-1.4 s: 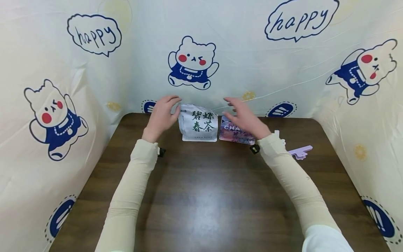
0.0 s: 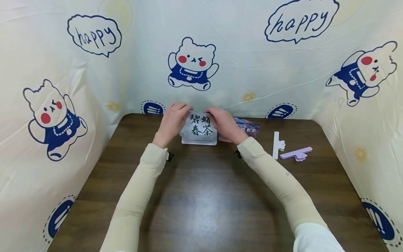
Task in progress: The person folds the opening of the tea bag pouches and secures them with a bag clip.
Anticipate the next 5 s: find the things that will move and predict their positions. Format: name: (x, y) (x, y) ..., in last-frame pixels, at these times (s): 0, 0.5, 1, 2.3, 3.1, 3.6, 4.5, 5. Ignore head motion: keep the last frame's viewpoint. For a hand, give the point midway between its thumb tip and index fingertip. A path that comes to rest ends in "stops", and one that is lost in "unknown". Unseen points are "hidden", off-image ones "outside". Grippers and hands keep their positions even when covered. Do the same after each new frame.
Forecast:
white tea pouch with green characters: (199, 127) (201, 138) stops
left hand: (185, 111) (187, 121) (194, 125) (210, 126) (204, 126) (194, 125) stops
right hand: (200, 114) (203, 124) (206, 130) (211, 129) (211, 128) (212, 128) (210, 133) (207, 138)

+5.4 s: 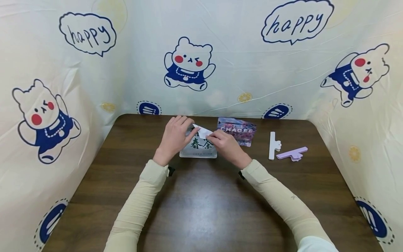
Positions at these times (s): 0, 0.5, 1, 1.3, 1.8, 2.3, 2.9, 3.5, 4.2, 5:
right hand: (203, 139) (199, 135) (197, 133) (195, 132) (194, 128) (195, 128) (196, 128) (198, 128) (201, 129) (204, 132)

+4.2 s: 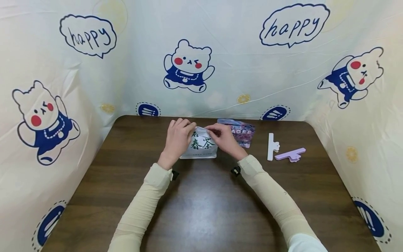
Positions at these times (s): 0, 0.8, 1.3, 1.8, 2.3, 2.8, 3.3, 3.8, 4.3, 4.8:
right hand: (200, 131) (204, 133) (205, 134) (206, 135) (205, 135) (192, 130) stops

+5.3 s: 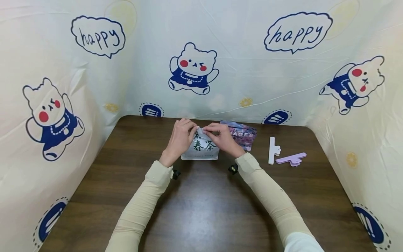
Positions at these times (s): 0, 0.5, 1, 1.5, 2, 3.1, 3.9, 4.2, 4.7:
right hand: (196, 131) (192, 131) (193, 130) (195, 130) (195, 129) (199, 131) (203, 133) (205, 133) (207, 136)

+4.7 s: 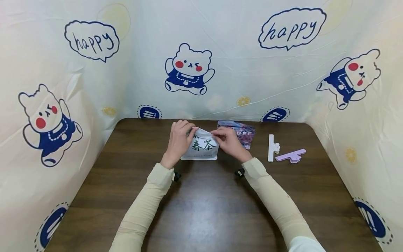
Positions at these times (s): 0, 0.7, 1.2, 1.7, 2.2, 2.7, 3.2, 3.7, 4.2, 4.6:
right hand: (205, 136) (207, 136) (206, 136) (194, 131) (192, 129) (195, 129) (199, 133) (202, 135) (204, 134) (206, 135)

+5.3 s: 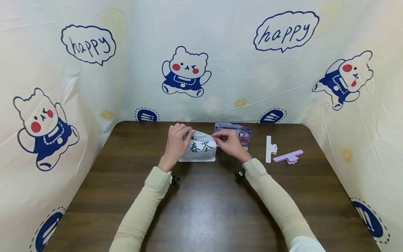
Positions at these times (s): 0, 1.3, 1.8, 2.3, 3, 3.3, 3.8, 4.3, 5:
white bag clip: (269, 149) (269, 149) (270, 149) (270, 149) (269, 150) (264, 155) (248, 151) (237, 145) (227, 140)
right hand: (207, 138) (259, 145) (268, 146) (269, 147) (266, 145) (260, 151) (246, 149) (236, 143) (225, 136)

